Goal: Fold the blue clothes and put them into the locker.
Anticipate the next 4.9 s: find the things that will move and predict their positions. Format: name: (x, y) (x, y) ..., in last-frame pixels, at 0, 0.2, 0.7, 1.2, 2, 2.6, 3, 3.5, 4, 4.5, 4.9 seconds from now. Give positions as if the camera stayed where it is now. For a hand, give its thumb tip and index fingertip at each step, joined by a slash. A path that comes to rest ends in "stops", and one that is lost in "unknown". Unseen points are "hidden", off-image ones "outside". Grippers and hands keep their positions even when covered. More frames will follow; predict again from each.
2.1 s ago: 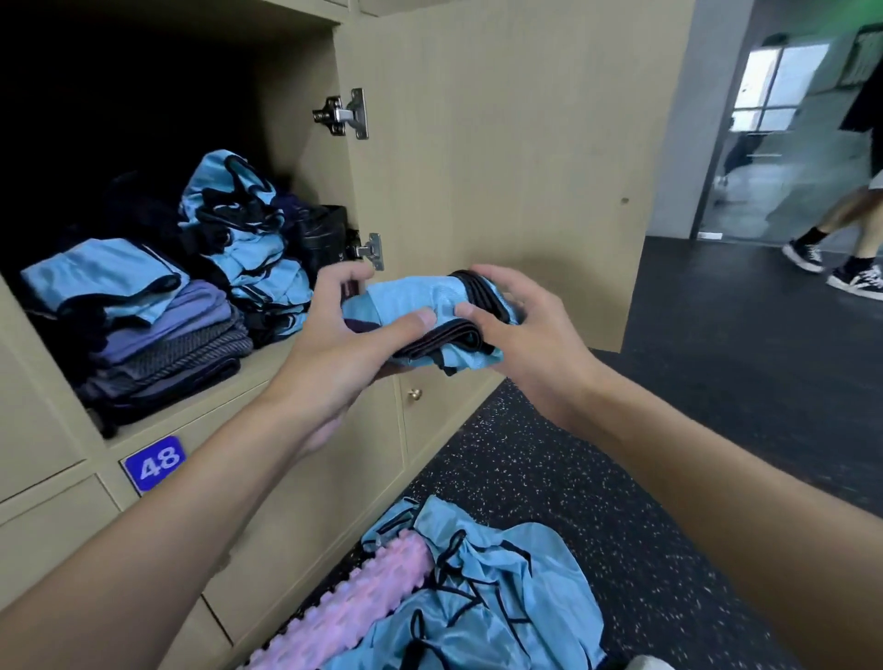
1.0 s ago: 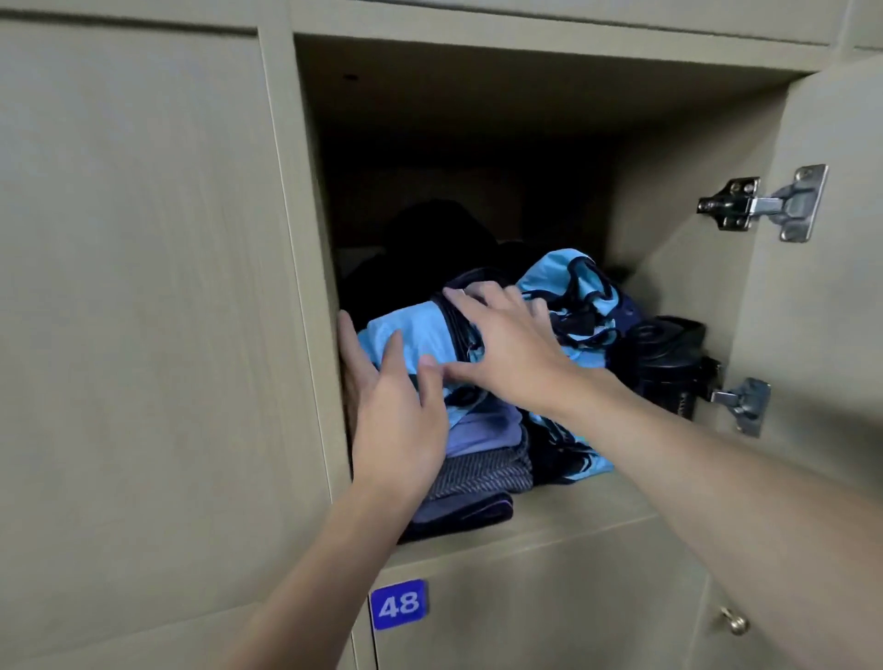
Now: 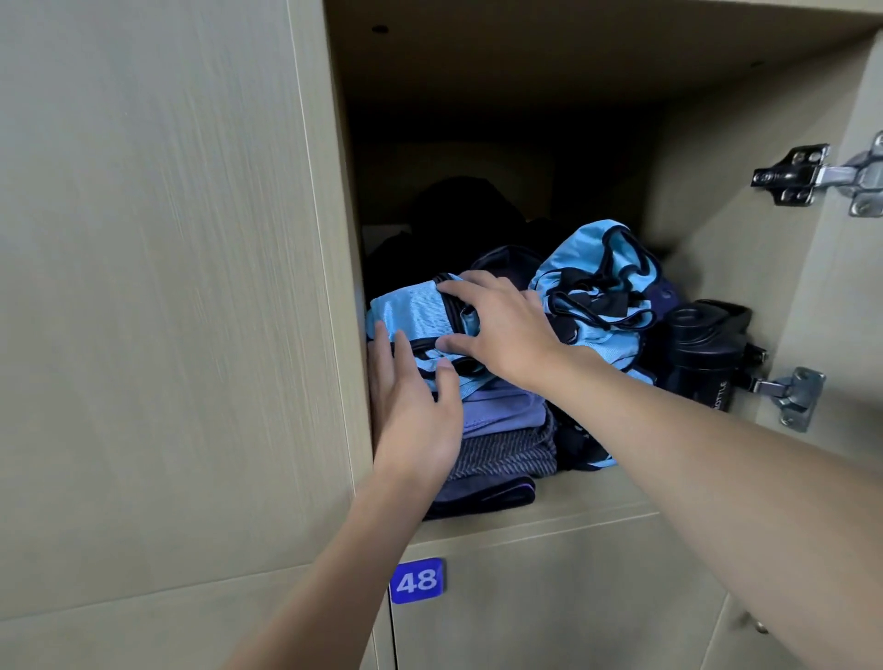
left hand: (440, 356)/(395, 322) (442, 361)/(394, 326) (443, 374)/(392, 336) (451, 398)/(406, 347) outside outside outside outside outside unknown
right hand: (435, 336)/(439, 274) (443, 341)/(446, 276) (432, 334)/(435, 271) (457, 343)/(459, 271) outside outside outside outside unknown

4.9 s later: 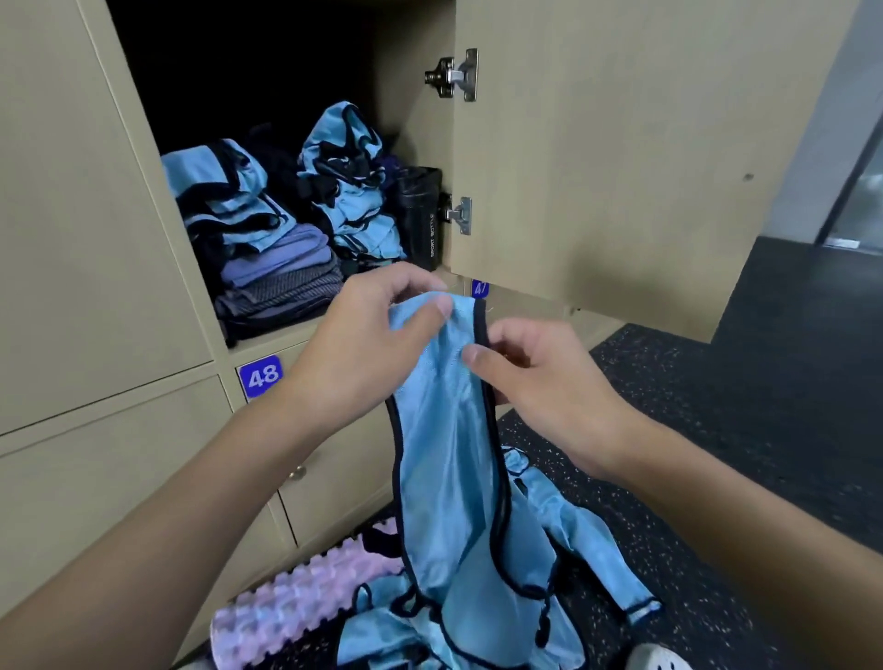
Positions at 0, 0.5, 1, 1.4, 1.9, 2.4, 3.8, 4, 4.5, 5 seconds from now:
blue vest with black trim: (462, 490) (435, 481) (442, 518) (439, 527) (395, 469) (399, 524) (433, 527) (416, 543) (426, 525) (469, 459)
left hand: (448, 296)/(451, 301) (357, 243)/(361, 264) (453, 382)/(447, 399) (446, 409)/(415, 407) (310, 292)/(277, 304) (450, 378)/(440, 383) (420, 363)/(419, 383) (438, 359)/(441, 372) (465, 339)/(464, 293) (504, 357)/(443, 342)
right hand: (457, 345)/(473, 371) (462, 385)/(462, 395) (466, 376)/(462, 390) (457, 380)/(462, 396) (483, 368)/(483, 390) (453, 379)/(447, 398) (508, 349)/(494, 363) (512, 388)/(467, 365) (456, 383)/(458, 390) (478, 312)/(495, 334)

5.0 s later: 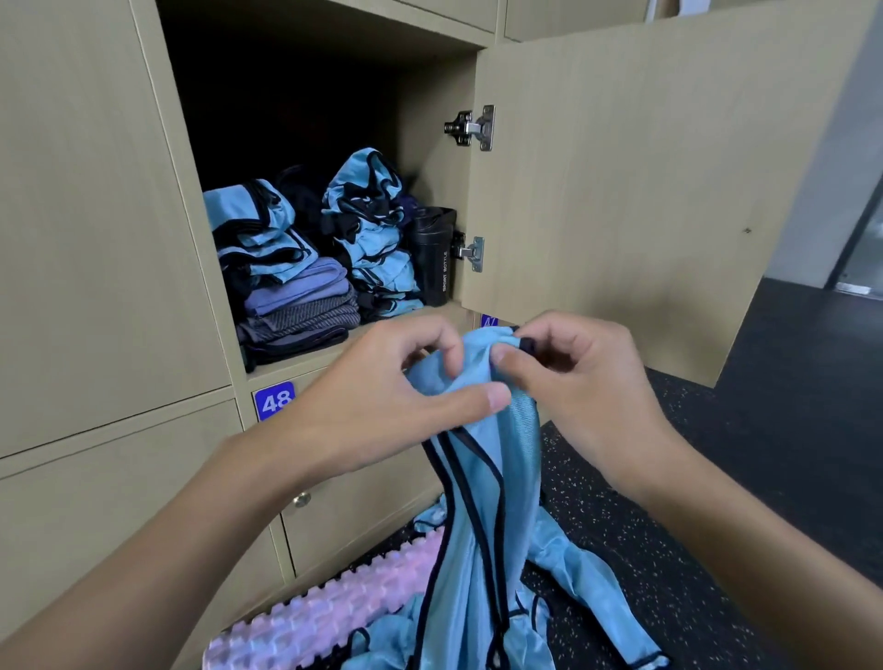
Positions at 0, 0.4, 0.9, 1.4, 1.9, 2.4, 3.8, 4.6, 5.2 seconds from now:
blue vest with black trim: (480, 490) (495, 448) (481, 443) (470, 449) (509, 457) (508, 471) (470, 455) (479, 460) (476, 484)
left hand: (512, 395)/(456, 377) (444, 340)/(432, 352) (435, 289)/(405, 238) (414, 279)/(388, 240) (475, 347)/(404, 292) (447, 355)/(399, 279) (442, 328)/(433, 318) (436, 329)/(376, 275) (414, 362)/(396, 299)
right hand: (489, 350)/(505, 371) (515, 315)/(528, 327) (528, 288)/(545, 296) (507, 371)/(499, 358) (528, 325)/(554, 293) (543, 332)/(560, 280) (488, 371)/(555, 273) (487, 391)/(536, 280) (511, 366)/(566, 271)

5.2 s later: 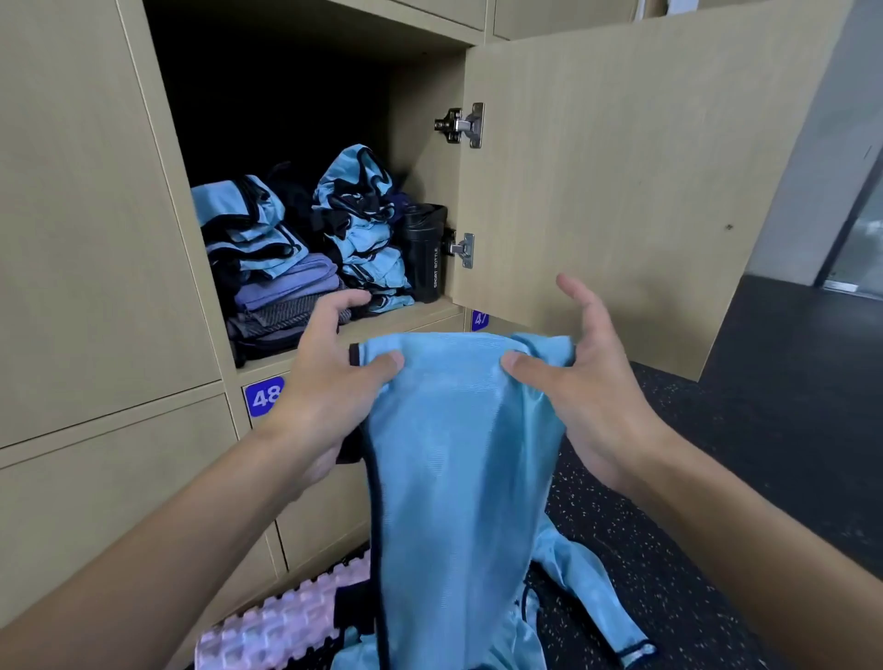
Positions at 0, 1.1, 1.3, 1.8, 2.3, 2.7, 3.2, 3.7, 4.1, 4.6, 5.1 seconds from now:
blue vest with black trim: (459, 477) (461, 526) (447, 529) (432, 477) (471, 484) (545, 482) (620, 535) (700, 506) (719, 548) (733, 524) (740, 520)
left hand: (399, 358)/(381, 296) (415, 429)/(427, 355) (414, 413)/(405, 358) (400, 411)/(400, 360) (417, 384)/(391, 396) (493, 378)/(452, 401) (664, 382)/(609, 425) (711, 384)/(741, 372) (791, 461)/(649, 357) (811, 446)/(725, 357) (786, 502)/(745, 350)
right hand: (493, 361)/(547, 268) (516, 398)/(546, 318) (524, 406)/(540, 332) (529, 401)/(527, 347) (543, 402)/(548, 373) (616, 399)/(656, 417) (650, 410)/(649, 426) (730, 438)/(764, 373) (758, 404)/(829, 356) (755, 447)/(761, 391) (789, 431)/(753, 393)

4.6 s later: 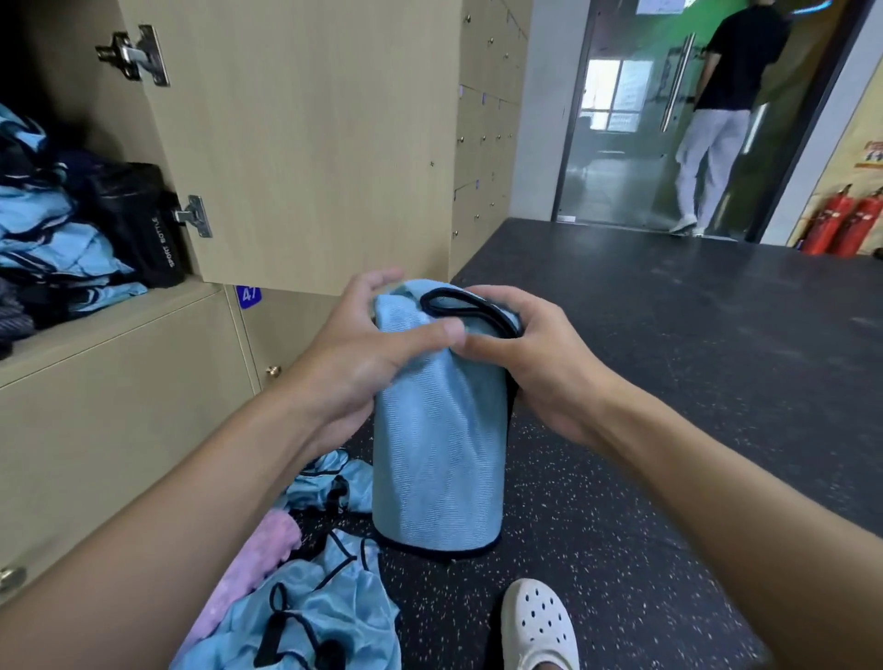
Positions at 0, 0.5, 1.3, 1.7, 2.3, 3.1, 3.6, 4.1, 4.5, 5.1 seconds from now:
blue vest with black trim: (441, 414) (443, 410) (400, 361) (158, 375) outside outside outside outside outside outside
left hand: (465, 332)/(417, 276) (464, 382)/(423, 265) (413, 369)/(369, 239) (250, 393)/(219, 280) outside outside outside outside outside outside
right hand: (447, 346)/(450, 299) (457, 324)/(436, 301) (418, 331)/(436, 252) (260, 405)/(233, 341) outside outside outside outside outside outside

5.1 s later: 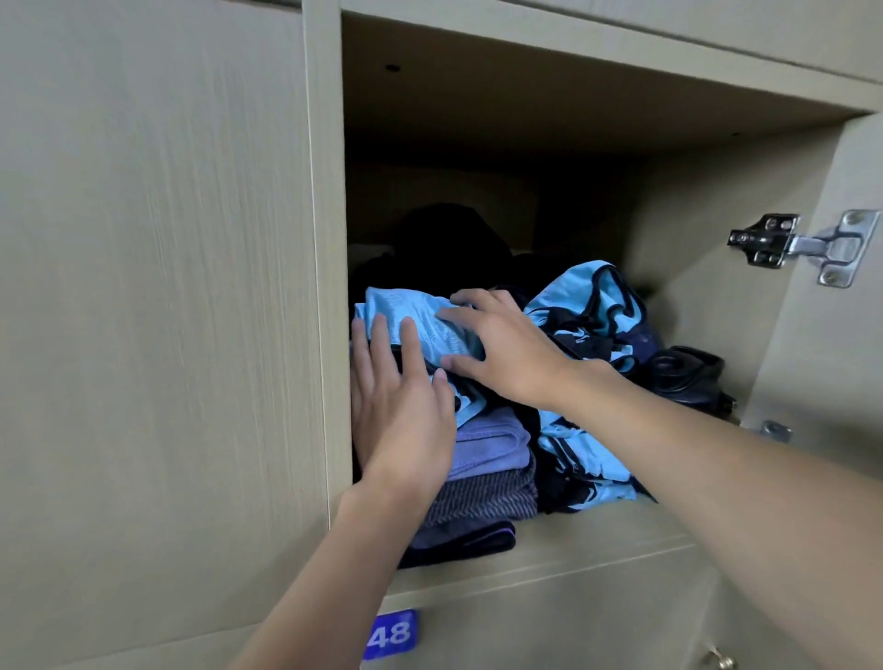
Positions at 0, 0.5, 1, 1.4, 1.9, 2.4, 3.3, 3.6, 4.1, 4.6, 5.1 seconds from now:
blue vest with black trim: (414, 325) (426, 323) (427, 353) stops
left hand: (433, 360)/(394, 310) (453, 371)/(413, 315) (550, 487)/(525, 435) outside outside outside outside unknown
right hand: (437, 357)/(438, 305) (460, 366)/(464, 305) (560, 492)/(564, 435) outside outside outside outside unknown

